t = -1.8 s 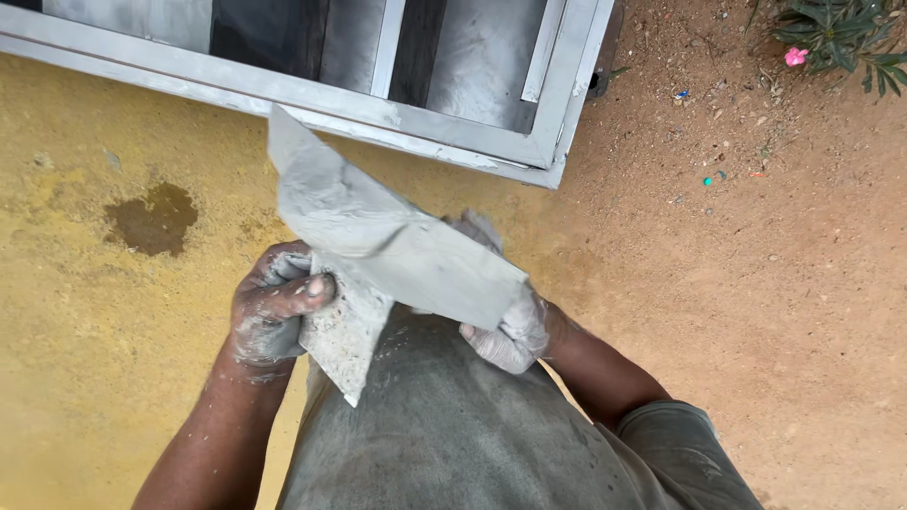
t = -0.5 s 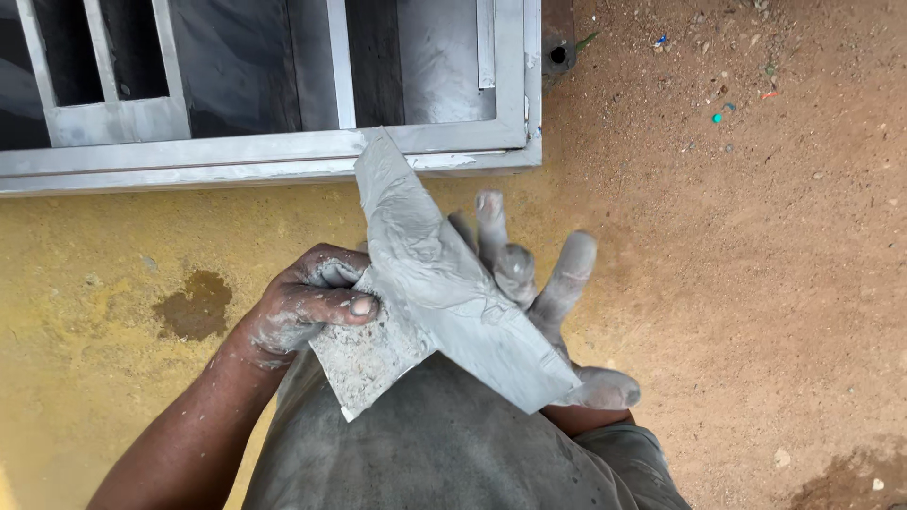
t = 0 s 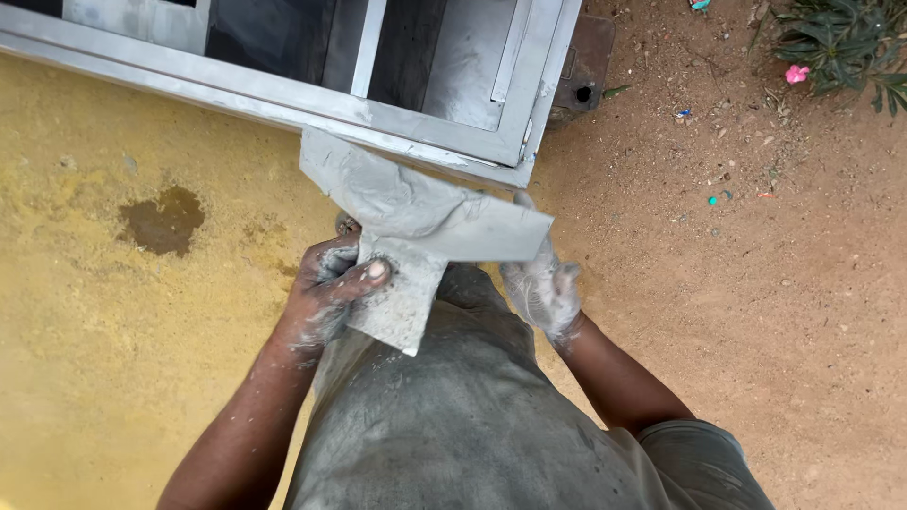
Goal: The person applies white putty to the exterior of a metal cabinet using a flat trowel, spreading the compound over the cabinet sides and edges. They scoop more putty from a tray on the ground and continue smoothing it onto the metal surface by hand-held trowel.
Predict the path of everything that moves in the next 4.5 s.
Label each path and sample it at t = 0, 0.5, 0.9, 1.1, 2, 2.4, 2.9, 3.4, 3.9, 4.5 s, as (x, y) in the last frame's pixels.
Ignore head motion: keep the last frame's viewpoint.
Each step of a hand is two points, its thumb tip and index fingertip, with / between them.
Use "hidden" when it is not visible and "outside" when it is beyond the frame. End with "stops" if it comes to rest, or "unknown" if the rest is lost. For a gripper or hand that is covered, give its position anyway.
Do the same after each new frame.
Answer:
wide flat putty trowel: (407, 227) (445, 192) (439, 185) (389, 200) (371, 198) (374, 201) (380, 190) (391, 119) (284, 53) (292, 69)
left hand: (384, 263)/(395, 249) (433, 242)/(440, 227) (317, 249)/(339, 242) (385, 264)/(383, 240) (377, 255)/(373, 239) (381, 257)/(376, 242) (385, 247)/(380, 234) (376, 184)/(375, 168) (237, 96)/(250, 83) (231, 99)/(251, 94)
right hand: (555, 270)/(507, 192) (500, 245)/(475, 184) (455, 239)/(430, 205) (447, 233)/(425, 202) (543, 179)/(555, 136) (535, 220)/(531, 187) (553, 157)/(554, 117) (505, 246)/(493, 206) (462, 222)/(513, 220) (441, 206)/(489, 211)

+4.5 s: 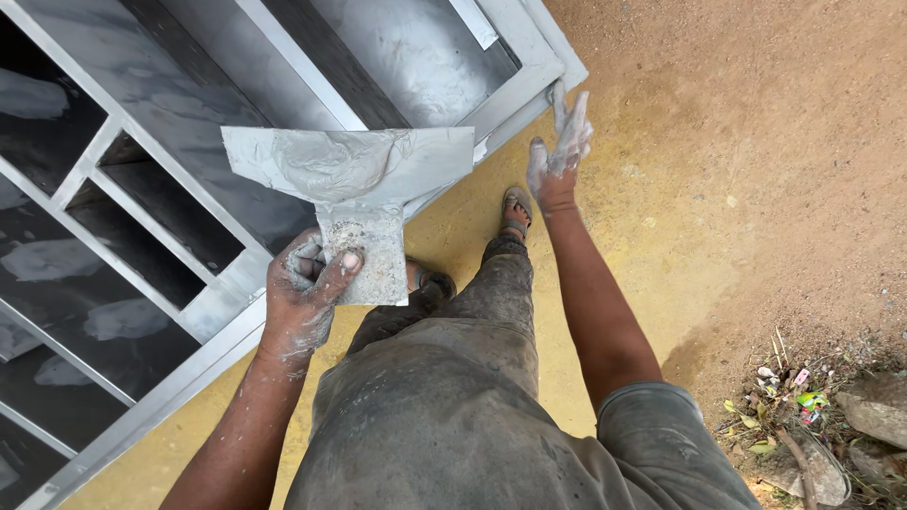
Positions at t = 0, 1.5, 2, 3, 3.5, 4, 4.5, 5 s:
wide flat putty trowel: (354, 191) (534, 278) (634, 328) (532, 238) (540, 125) outside (596, 116) (551, 237)
left hand: (352, 256)/(352, 239) (511, 342)/(510, 314) (591, 377)/(591, 330) (471, 233)/(485, 175) (466, 260)/(466, 205) (457, 266)/(453, 224) (505, 227)/(497, 182) (528, 205)/(493, 148)
right hand: (520, 156)/(564, 112) (655, 62)/(627, 17) (689, 317)/(645, 238) (554, 216)/(536, 225) unknown

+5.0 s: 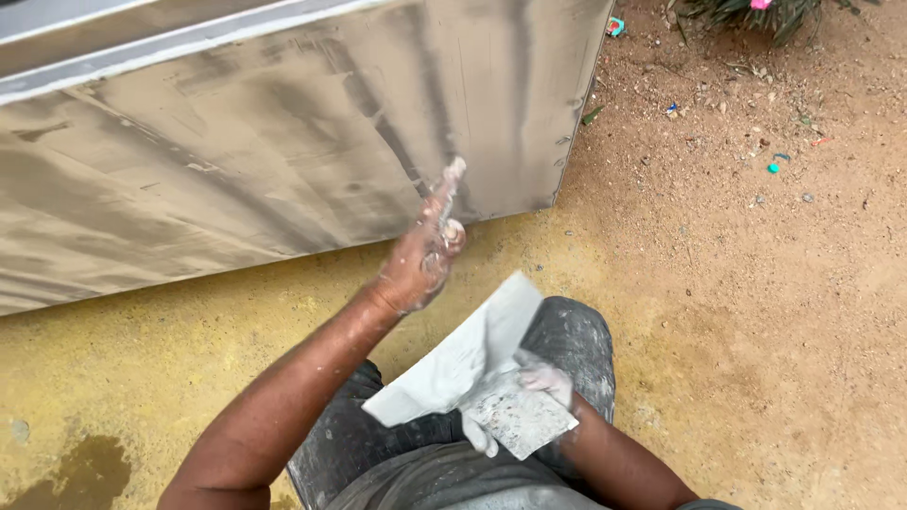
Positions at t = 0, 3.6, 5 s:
wide flat putty trowel: (475, 375) (672, 130) (534, 205)
left hand: (449, 251)/(448, 164) outside (350, 314)/(402, 291)
right hand: (550, 361)/(483, 321) (649, 186)/(644, 149) (550, 226)/(526, 194)

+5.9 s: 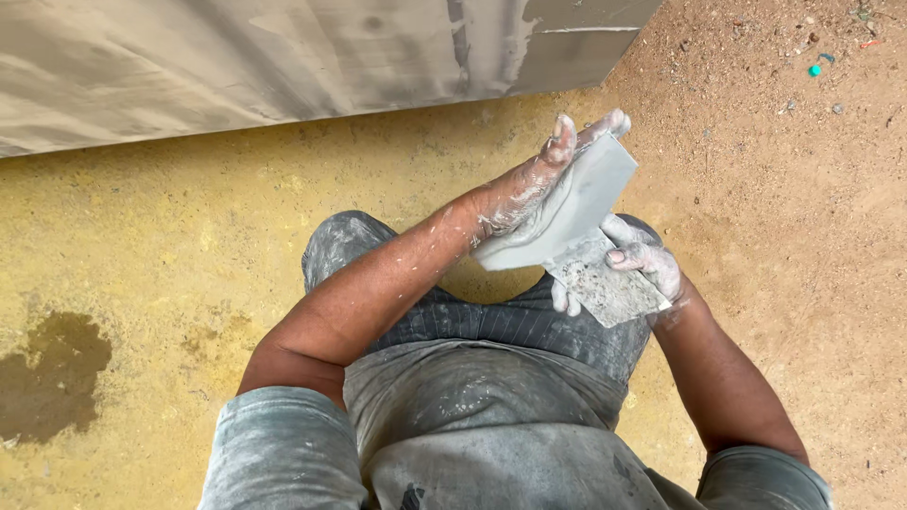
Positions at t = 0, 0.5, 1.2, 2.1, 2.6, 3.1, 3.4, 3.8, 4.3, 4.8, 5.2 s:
wide flat putty trowel: (574, 234) (550, 181) (524, 13) (560, 250) (543, 150) (513, 128) outside outside outside (580, 234) (599, 210)
left hand: (557, 117)/(606, 123) (459, 146)/(567, 133) (388, 123)/(465, 101) (508, 171)/(579, 153) (455, 113)/(570, 88) (232, 98)/outside (341, 100)/(442, 50) (321, 134)/(404, 102) (412, 155)/(475, 136) (516, 185)/(568, 158) (359, 112)/(500, 106)
right hand: (631, 260)/(564, 224) (580, 248)/(565, 195) (558, 80)/(545, 26) (596, 263)/(555, 243) (583, 229)/(565, 165) (551, 163)/(506, 128) (612, 33)/outside outside outside (619, 251)/(592, 206) (638, 216)/(586, 193)

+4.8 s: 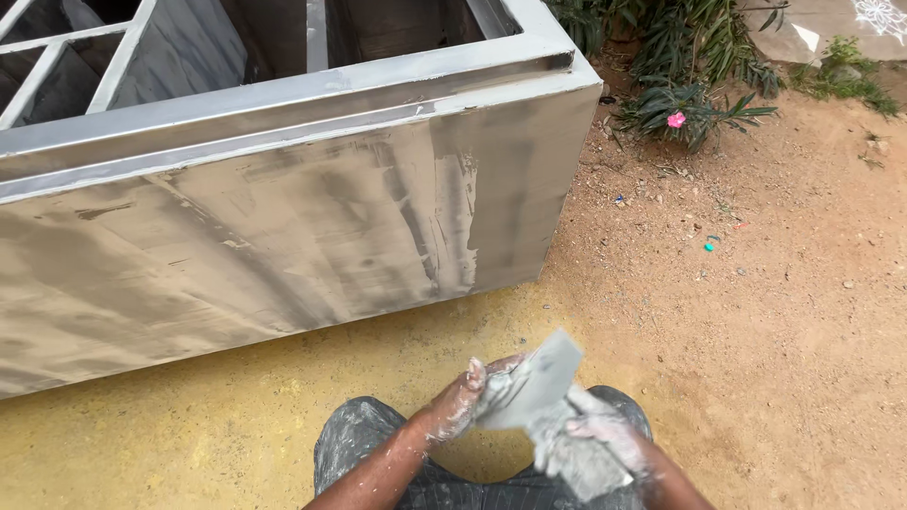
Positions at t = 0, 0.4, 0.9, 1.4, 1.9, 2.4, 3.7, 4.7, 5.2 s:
wide flat putty trowel: (544, 402) (554, 379) (491, 369) (682, 194) (632, 141) (389, 217) (634, 245) (590, 441) (566, 509)
left hand: (480, 366)/(521, 340) (358, 326)/(461, 310) (430, 315)/(509, 296) (311, 313)/(383, 272) (345, 344)/(408, 321) (279, 361)/(347, 322) (375, 354)/(421, 336) (410, 431)/(418, 422) (390, 483)/(401, 489)
right hand: (578, 412)/(549, 377) (584, 380)/(541, 366) (536, 414)/(508, 364) (636, 220)/(644, 183) (604, 164)/(609, 138) (385, 290)/(406, 232) (638, 270)/(628, 229) (598, 459)/(574, 435) outside/(530, 483)

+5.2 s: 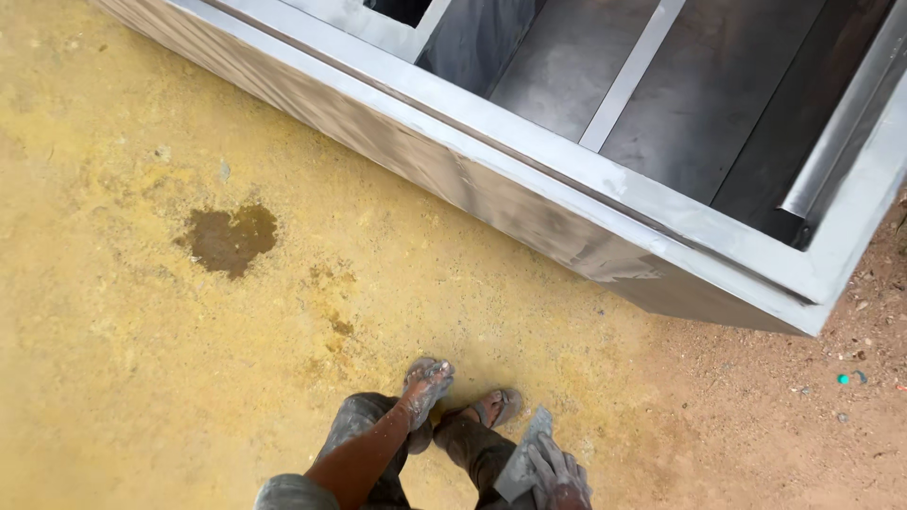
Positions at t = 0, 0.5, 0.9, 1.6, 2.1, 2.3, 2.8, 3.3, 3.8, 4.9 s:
wide flat putty trowel: (527, 456) (528, 451) (522, 360) outside outside outside outside outside outside outside
left hand: (453, 357)/(455, 356) (181, 450)/(179, 455) (99, 367)/(120, 370) outside outside outside outside outside outside outside
right hand: (530, 477)/(521, 428) (510, 472)/(521, 460) (497, 380)/(520, 349) outside outside outside outside outside outside outside

